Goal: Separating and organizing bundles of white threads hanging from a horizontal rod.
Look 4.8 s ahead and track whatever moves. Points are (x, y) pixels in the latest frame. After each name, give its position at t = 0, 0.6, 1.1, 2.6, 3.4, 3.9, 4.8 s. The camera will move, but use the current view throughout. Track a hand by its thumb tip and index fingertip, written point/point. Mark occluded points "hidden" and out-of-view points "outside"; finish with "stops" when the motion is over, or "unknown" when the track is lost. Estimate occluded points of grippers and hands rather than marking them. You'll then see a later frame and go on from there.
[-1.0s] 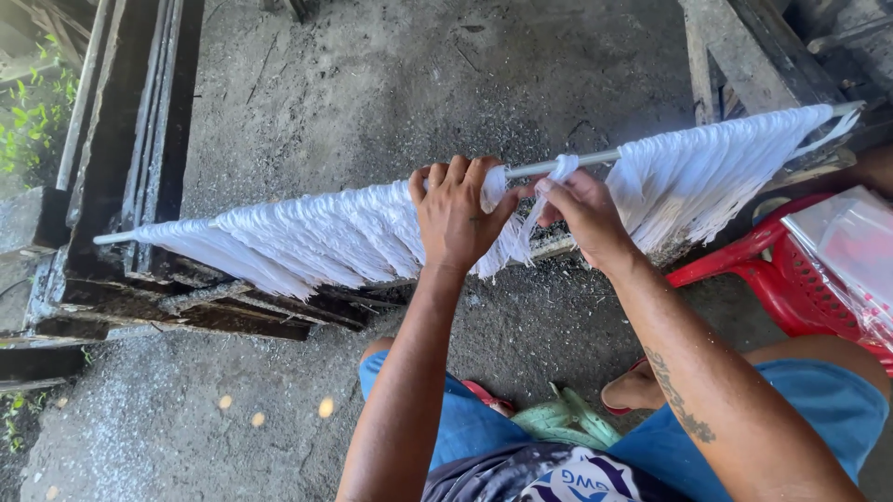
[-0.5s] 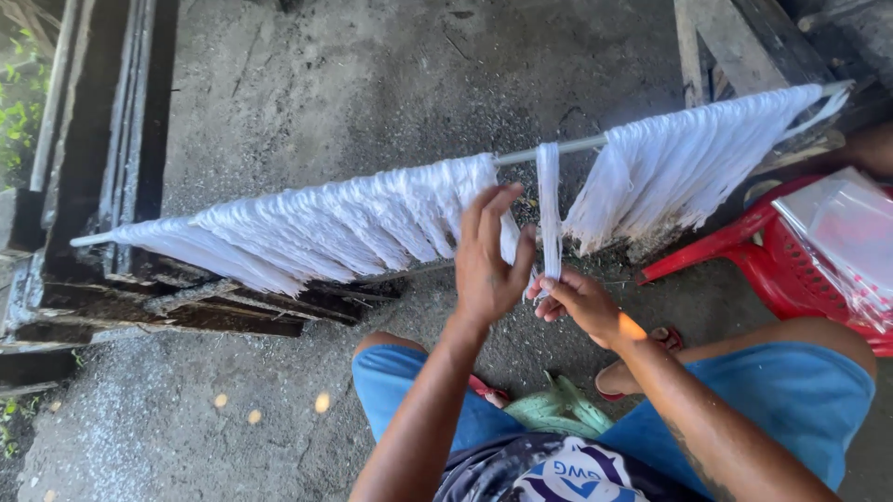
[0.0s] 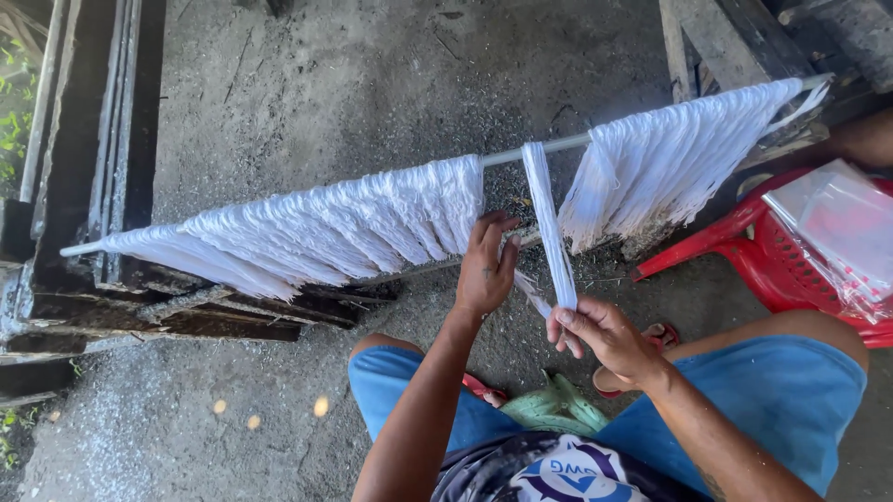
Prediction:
small bundle of white threads: (548, 226) (539, 215) (536, 213) (520, 218) (521, 208) (538, 223) (537, 216)
left hand: (510, 234)/(516, 219) (550, 266)/(549, 263) (513, 254)/(519, 247) (522, 265)/(527, 273) (521, 265)/(527, 263) (564, 284)/(560, 299) (526, 262)/(535, 252)
right hand: (561, 312)/(548, 326) (548, 261)/(540, 257) (566, 259)/(558, 266) (603, 249)/(592, 265) (583, 273)/(571, 285) (577, 254)/(566, 244) (542, 260)/(542, 273)

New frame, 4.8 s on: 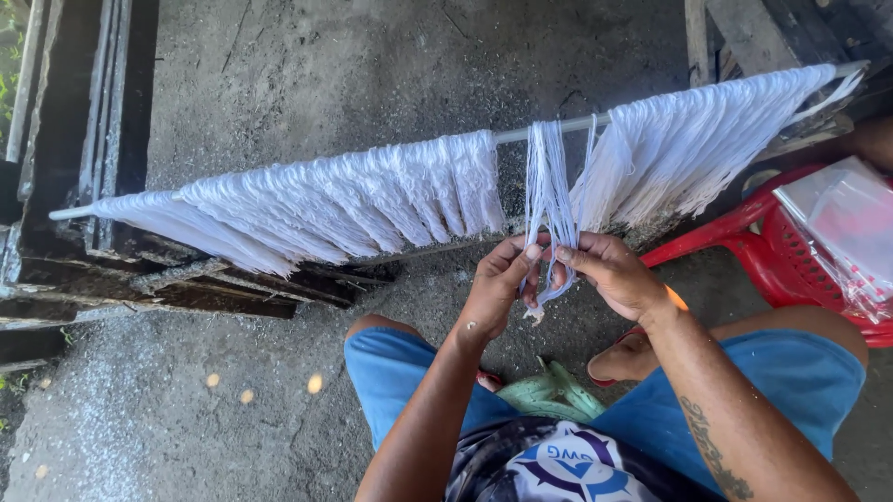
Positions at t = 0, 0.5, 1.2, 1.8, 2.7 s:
small bundle of white threads: (548, 202) (553, 196) (548, 188) (558, 205) (556, 218)
left hand: (534, 249)/(544, 240) (512, 253)/(520, 247) (512, 256)/(513, 249) (527, 268)/(519, 262) (548, 338)/(549, 345)
right hand: (552, 248)/(551, 261) (585, 246)/(569, 249) (597, 231)/(585, 247) (571, 253)/(566, 255) (553, 274)/(535, 286)

